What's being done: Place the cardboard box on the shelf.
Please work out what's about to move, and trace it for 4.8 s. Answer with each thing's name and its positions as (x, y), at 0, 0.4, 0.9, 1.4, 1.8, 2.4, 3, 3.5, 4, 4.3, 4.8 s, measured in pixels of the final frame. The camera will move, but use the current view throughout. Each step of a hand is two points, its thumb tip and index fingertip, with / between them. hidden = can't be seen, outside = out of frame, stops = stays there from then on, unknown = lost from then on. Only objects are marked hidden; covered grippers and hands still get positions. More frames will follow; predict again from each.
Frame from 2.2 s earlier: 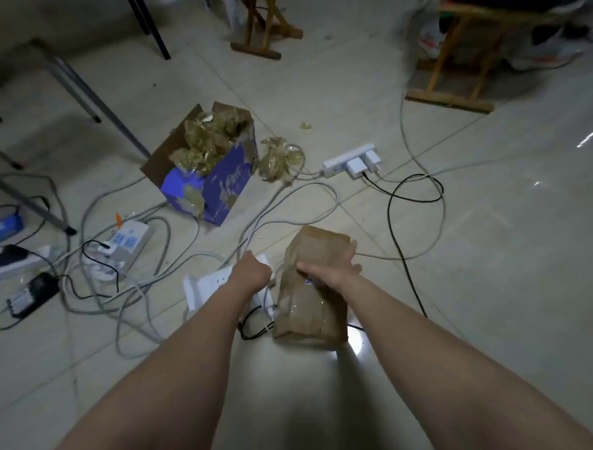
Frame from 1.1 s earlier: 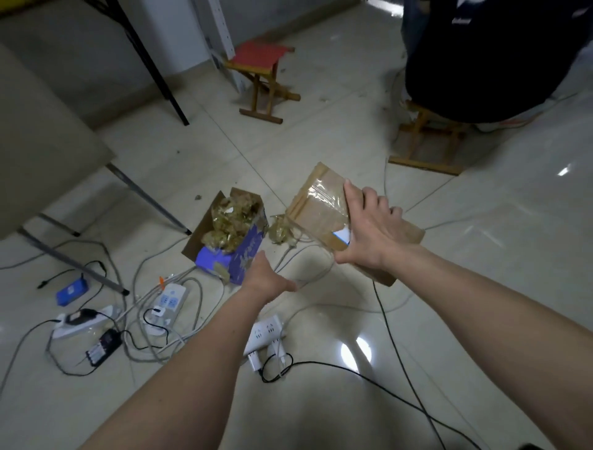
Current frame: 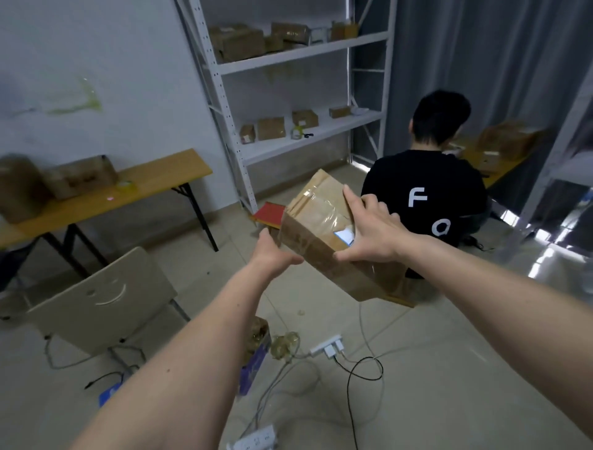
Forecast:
taped brown cardboard box with holes: (341, 237) (329, 224) (273, 219) (266, 212) (280, 182) (305, 146) (302, 134) (284, 108) (279, 112) (282, 110) (290, 99)
left hand: (301, 258)/(273, 233) (265, 237)/(264, 221) (224, 228)/(222, 200) (214, 224)/(214, 202) (236, 190)/(237, 177) (268, 159)/(260, 157) (273, 141)/(264, 139) (261, 116)/(259, 118) (256, 123)/(253, 125) (261, 122)/(260, 124) (280, 97)/(272, 110)
right hand: (333, 258)/(344, 184) (321, 239)/(332, 167) (265, 231)/(284, 169) (258, 219)/(276, 163) (274, 184)/(293, 144) (300, 146)/(310, 117) (298, 131)/(307, 107) (282, 104)/(291, 84) (276, 109)/(285, 89) (279, 108)/(287, 91) (287, 96)/(298, 83)

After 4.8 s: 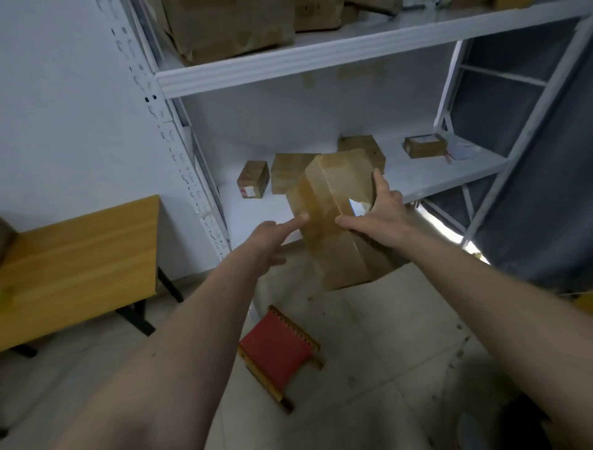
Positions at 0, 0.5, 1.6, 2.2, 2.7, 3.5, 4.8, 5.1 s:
taped brown cardboard box with holes: (343, 219) (328, 173) (315, 144) (321, 141) (315, 148) (301, 151) (290, 159) (291, 170)
left hand: (309, 214)/(286, 226) (296, 177)/(291, 210) (291, 133)/(285, 151) (300, 133)/(296, 148) (303, 144)/(292, 161) (286, 152)/(271, 171) (249, 139)/(269, 150) (256, 158)/(272, 161)
right hand: (334, 218)/(377, 168) (333, 157)/(364, 157) (339, 124)/(336, 135) (340, 123)/(339, 133) (334, 126)/(329, 141) (329, 130)/(316, 144) (312, 133)/(309, 138) (311, 146)/(311, 144)

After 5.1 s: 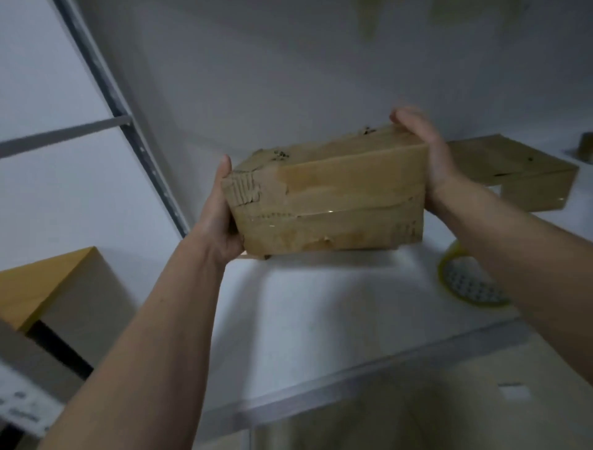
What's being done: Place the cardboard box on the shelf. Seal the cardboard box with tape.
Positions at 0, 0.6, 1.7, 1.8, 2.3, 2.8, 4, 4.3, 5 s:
taped brown cardboard box with holes: (326, 193) (288, 291) (276, 247) (284, 260) (334, 294) (318, 289) (333, 293) stops
yellow tape roll: (473, 276) (473, 276) (473, 276) (473, 276) (473, 276) (473, 276) (483, 281) (470, 272) (526, 205)
left hand: (226, 159)/(277, 171) (126, 417)/(224, 275) (292, 316)/(274, 302) (304, 333)/(292, 308) (198, 343)/(234, 268) (246, 289)/(259, 306) (466, 369)/(452, 320) (480, 334)/(450, 279) (501, 257)/(481, 236)
right hand: (392, 112)/(386, 118) (430, 265)/(347, 218) (302, 262)/(298, 266) (316, 279)/(306, 285) (371, 273)/(330, 245) (351, 247)/(356, 237) (474, 300)/(492, 278) (465, 275)/(471, 265) (527, 204)/(541, 210)

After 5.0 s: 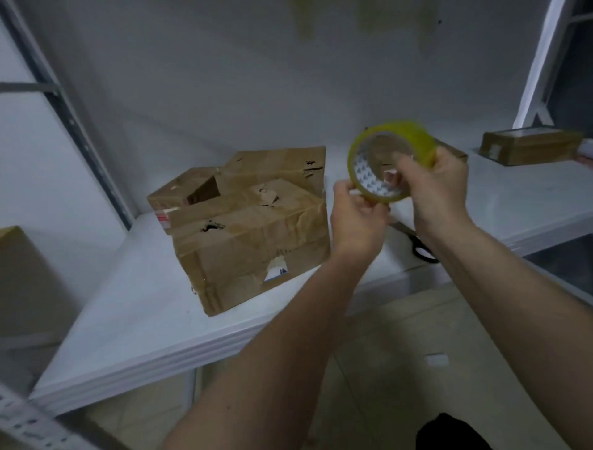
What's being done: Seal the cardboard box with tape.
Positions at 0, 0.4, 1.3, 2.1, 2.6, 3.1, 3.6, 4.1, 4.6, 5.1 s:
taped brown cardboard box with holes: (252, 244) (252, 244) (252, 244) (252, 244) (252, 244) (252, 244) (227, 263) (220, 262) stops
yellow tape roll: (391, 161) (298, 225) (21, 252) outside outside (59, 224) (21, 215) hidden outside (47, 169)
left hand: (382, 210)/(365, 192) (340, 256)/(330, 257) (228, 247)/(230, 243) (160, 193)/(155, 196) (180, 198)/(172, 207) (212, 199)/(200, 204) (197, 193)/(198, 202) (189, 177)/(215, 180) (184, 184)/(198, 176) (176, 189)/(192, 179)
right hand: (391, 160)/(397, 163) (358, 155)/(351, 163) (283, 181)/(275, 175) (239, 164)/(240, 170) (249, 158)/(243, 173) (275, 169)/(263, 186) (268, 143)/(260, 174) (245, 131)/(245, 176) (247, 226)/(246, 212) (233, 226)/(236, 225)

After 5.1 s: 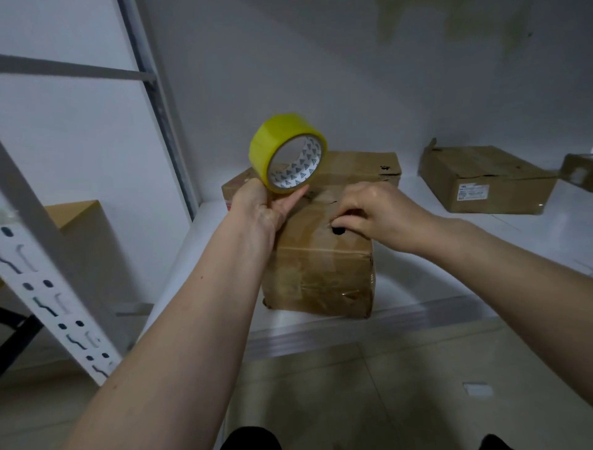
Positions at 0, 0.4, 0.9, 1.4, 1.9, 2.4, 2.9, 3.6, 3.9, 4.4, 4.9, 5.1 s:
yellow tape roll: (288, 153) (291, 155) (292, 157) (294, 158) (294, 159) (297, 159) (315, 164) (401, 186) (409, 185) (410, 183) (412, 189) (412, 193)
left hand: (271, 183)/(282, 174) (273, 183)/(284, 176) (274, 183)/(283, 176) (276, 183)/(286, 175) (278, 186)/(292, 176) (279, 183)/(291, 173) (298, 183)/(314, 179) (318, 193)/(300, 210) (314, 199)/(310, 211) (317, 208)/(311, 215) (330, 210)/(324, 221) (329, 206)/(330, 215)
right hand: (329, 224)/(330, 223) (328, 212)/(330, 221) (346, 228)/(354, 242) (334, 229)/(331, 228) (336, 232)/(329, 220) (328, 224)/(324, 227) (347, 196)/(359, 173) (415, 164)/(411, 171) (419, 160)/(421, 164) (415, 152)/(420, 156) (421, 160)/(426, 162) (420, 166)/(424, 165)

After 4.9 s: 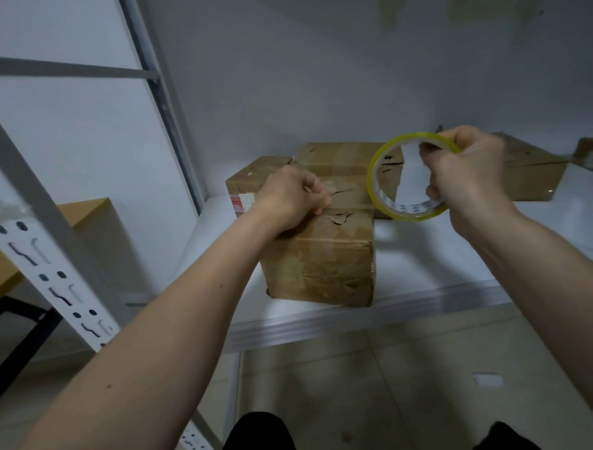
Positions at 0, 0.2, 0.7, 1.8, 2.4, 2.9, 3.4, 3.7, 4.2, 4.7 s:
taped brown cardboard box with holes: (321, 244) (321, 244) (321, 244) (321, 244) (321, 244) (319, 238) (311, 236) (351, 225) (362, 231) (364, 227)
yellow tape roll: (413, 176) (413, 181) (414, 191) (416, 205) (416, 207) (411, 211) (387, 201) (366, 136) (350, 154) (417, 147)
left hand: (332, 200)/(326, 211) (331, 197)/(331, 205) (328, 199)/(321, 213) (387, 250)/(365, 223) (384, 247)/(347, 225) (385, 247)/(339, 203) (353, 211)/(306, 190) (348, 172)/(324, 182) (366, 192)/(342, 168) (366, 196)/(334, 169)
right hand: (421, 147)/(426, 149) (421, 154)/(425, 152) (422, 165)/(426, 162) (426, 180)/(424, 181) (424, 184)/(425, 185) (419, 187)/(421, 194) (368, 216)/(370, 213) (372, 159)/(369, 162) (371, 156)/(381, 179) (426, 155)/(421, 153)

